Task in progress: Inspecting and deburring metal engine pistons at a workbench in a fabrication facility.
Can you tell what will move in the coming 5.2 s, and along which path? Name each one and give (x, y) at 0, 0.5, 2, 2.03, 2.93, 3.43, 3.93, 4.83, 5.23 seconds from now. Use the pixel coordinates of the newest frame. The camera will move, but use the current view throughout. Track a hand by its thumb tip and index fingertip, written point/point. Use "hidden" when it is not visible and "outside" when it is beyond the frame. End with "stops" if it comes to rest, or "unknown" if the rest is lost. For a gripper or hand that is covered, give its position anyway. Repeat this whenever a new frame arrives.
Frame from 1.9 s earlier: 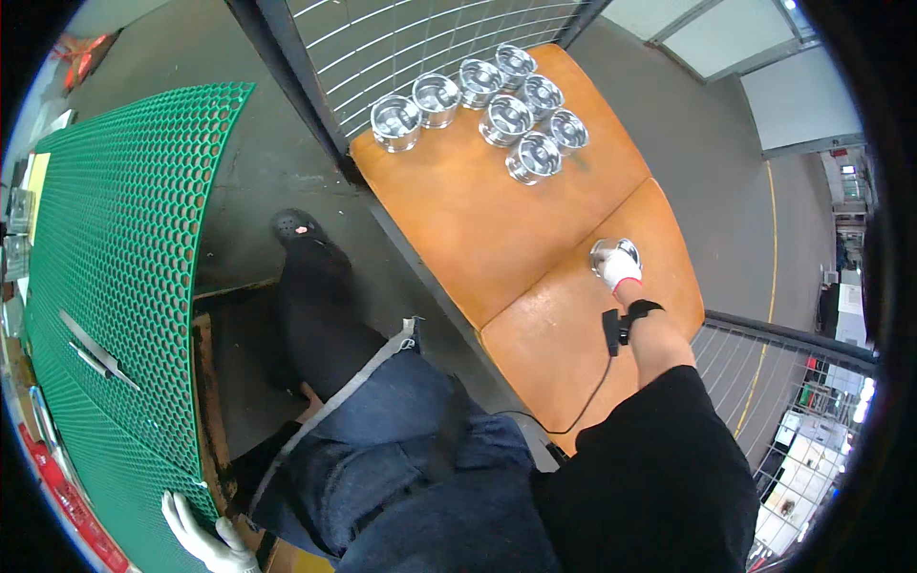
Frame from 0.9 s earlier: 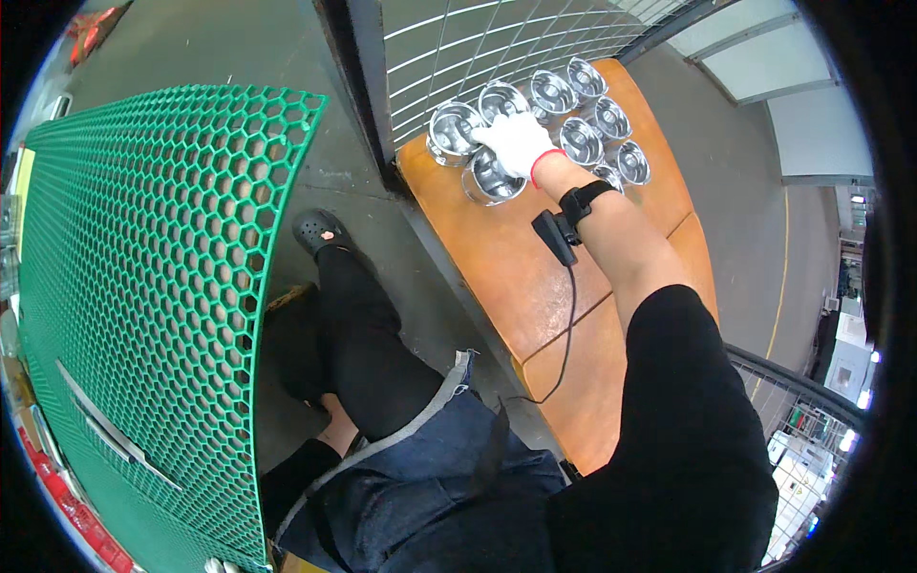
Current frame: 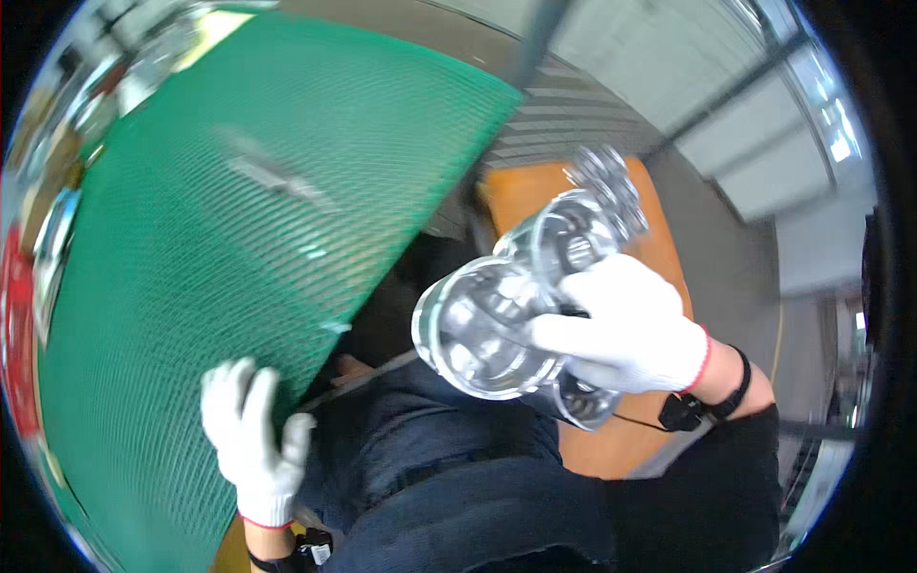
shiny metal piston: (580, 393) (174, 304) (136, 274) stops
pair of shiny metal pistons: (523, 291) (117, 262) (89, 276) stops
bunch of four metal pistons: hidden hidden (598, 248) (603, 254) (373, 101) (358, 57) stops
shiny metal piston: (616, 170) (616, 170) (616, 170) (616, 170) (616, 170) (616, 170) (605, 174) (595, 330) (167, 441)
shiny metal piston: (591, 173) (591, 173) (591, 173) (591, 173) (591, 173) (591, 173) (574, 179) (557, 237) (87, 408)
left hand: (299, 413)/(261, 373) (266, 495)/(227, 469) (290, 418)/(246, 382) (302, 410)/(254, 375) (337, 399)/(296, 355) (305, 403)/(262, 367) (305, 426)/(261, 393) (316, 446)/(272, 405) (244, 538)/(214, 524)
right hand: (561, 340)/(537, 327) (150, 276)/(139, 263) (597, 243)/(597, 232) (600, 253)/(600, 240) (395, 95)/(370, 80) (613, 181)/(622, 175) (592, 196)/(604, 188) (615, 284)/(595, 258) (125, 407)/(113, 395)

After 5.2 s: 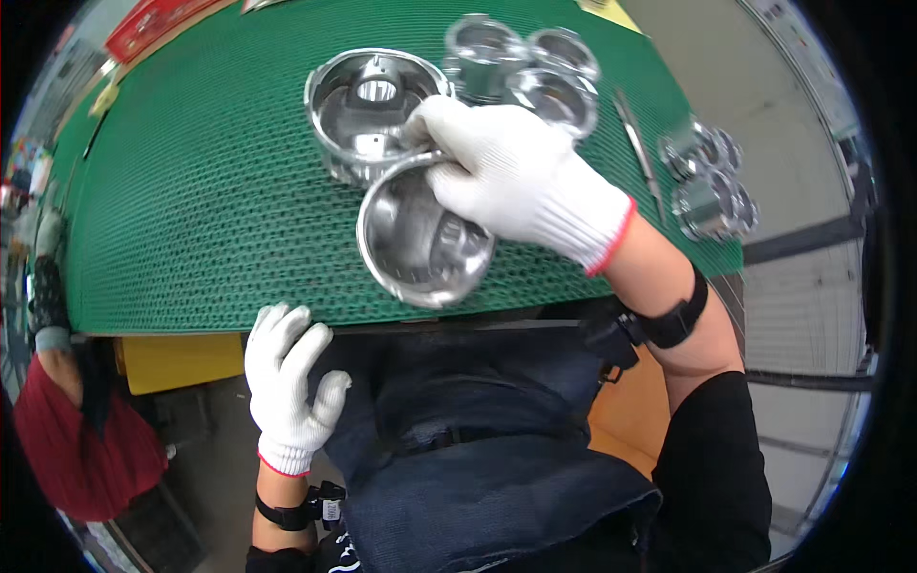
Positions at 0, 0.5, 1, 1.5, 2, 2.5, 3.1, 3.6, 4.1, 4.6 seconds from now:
shiny metal piston: (426, 232) (388, 219) (321, 282) (323, 311) (332, 235) (374, 233) (371, 277) (353, 264) (395, 221) (395, 259)
shiny metal piston: (375, 115) (333, 124) stops
slim metal deburring tool: (635, 148) (616, 175) (593, 207) (565, 245) (545, 242) (525, 289) (494, 350) (528, 348) (559, 346) (588, 343)
left hand: (351, 370)/(322, 331) (320, 328)/(292, 290) (348, 347)/(317, 295) (310, 353)/(310, 317) (346, 303)/(350, 244) (366, 225)/(368, 204) (409, 354)/(406, 311) (373, 329)/(335, 285) (417, 290)/(409, 261) (309, 278)/(309, 212)
right hand: (444, 170)/(429, 146) (624, 126)/(625, 106) (637, 125)/(631, 101) (555, 240)/(519, 226) (543, 219)/(508, 198) (489, 232)/(457, 207) (467, 315)/(430, 333) (549, 279)/(509, 258) (497, 265)/(472, 233) (576, 257)/(540, 269)

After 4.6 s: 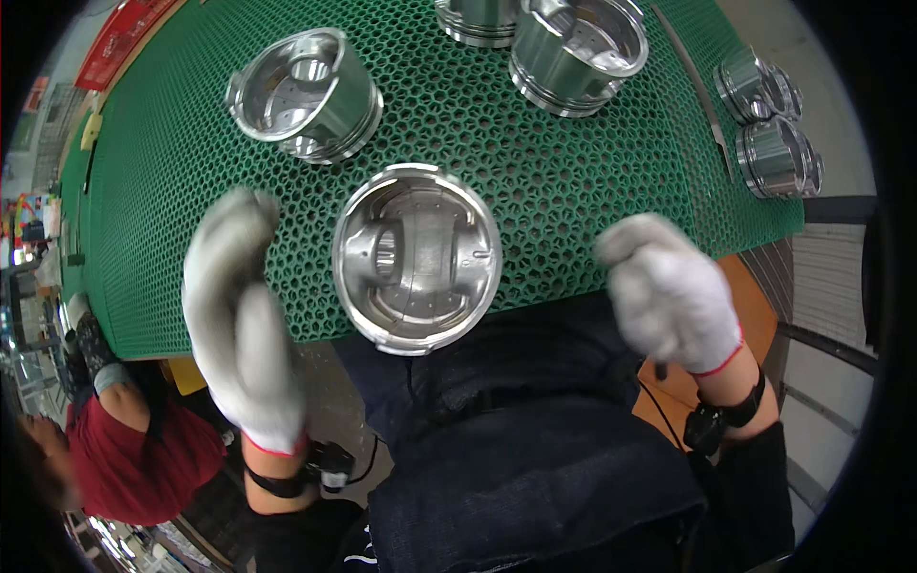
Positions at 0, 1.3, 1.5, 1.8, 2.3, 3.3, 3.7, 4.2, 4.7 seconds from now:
shiny metal piston: (417, 258) (470, 216) (462, 243) (358, 226) (493, 297) (476, 241) (113, 231) stops
shiny metal piston: (305, 96) (305, 96) (305, 96) (305, 96) (305, 96) (305, 96) (305, 96) (360, 240) (394, 274)
slim metal deburring tool: (652, 337) (529, 282) (540, 334) (573, 340) (587, 280) (593, 297) (610, 268) (564, 231) hidden
left hand: (315, 292)/(297, 217) (464, 175)/(486, 141) (447, 180)/(474, 116) (408, 323)/(260, 214) (465, 254)/(494, 181) (436, 222)/(452, 146) (178, 223)/(130, 187) (332, 224)/(321, 198) (422, 349)/(412, 326)
right hand: (650, 239)/(604, 247) (535, 285)/(570, 274) (556, 329)/(584, 317) (570, 347)/(553, 352) (578, 295)/(559, 305) (600, 307)/(607, 294) (610, 244)/(580, 213) (572, 244)/(530, 200) (514, 281)/(494, 254)

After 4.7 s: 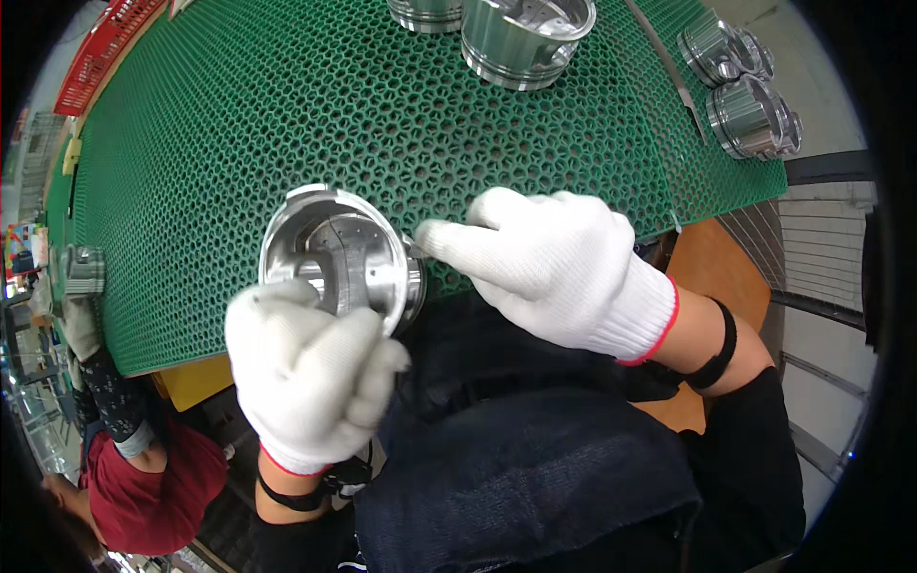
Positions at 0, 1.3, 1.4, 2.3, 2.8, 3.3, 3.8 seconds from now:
shiny metal piston: (341, 262) (378, 214) (378, 222) (415, 237) (451, 213) (350, 190) (362, 230)
slim metal deburring tool: hidden hidden hidden (525, 249) (485, 236) (550, 272) (597, 263)
left hand: (388, 341)/(370, 316) (421, 296)/(401, 270) (426, 301)/(403, 275) (407, 237)/(434, 162) (419, 185)/(430, 141) (351, 183)/(300, 101) (330, 246)/(294, 182)
right hand: (475, 261)/(449, 235) (506, 224)/(475, 193) (504, 243)/(470, 218) (538, 266)/(543, 258) (498, 247)/(521, 244) (559, 287)/(571, 284) (583, 278)/(565, 307)

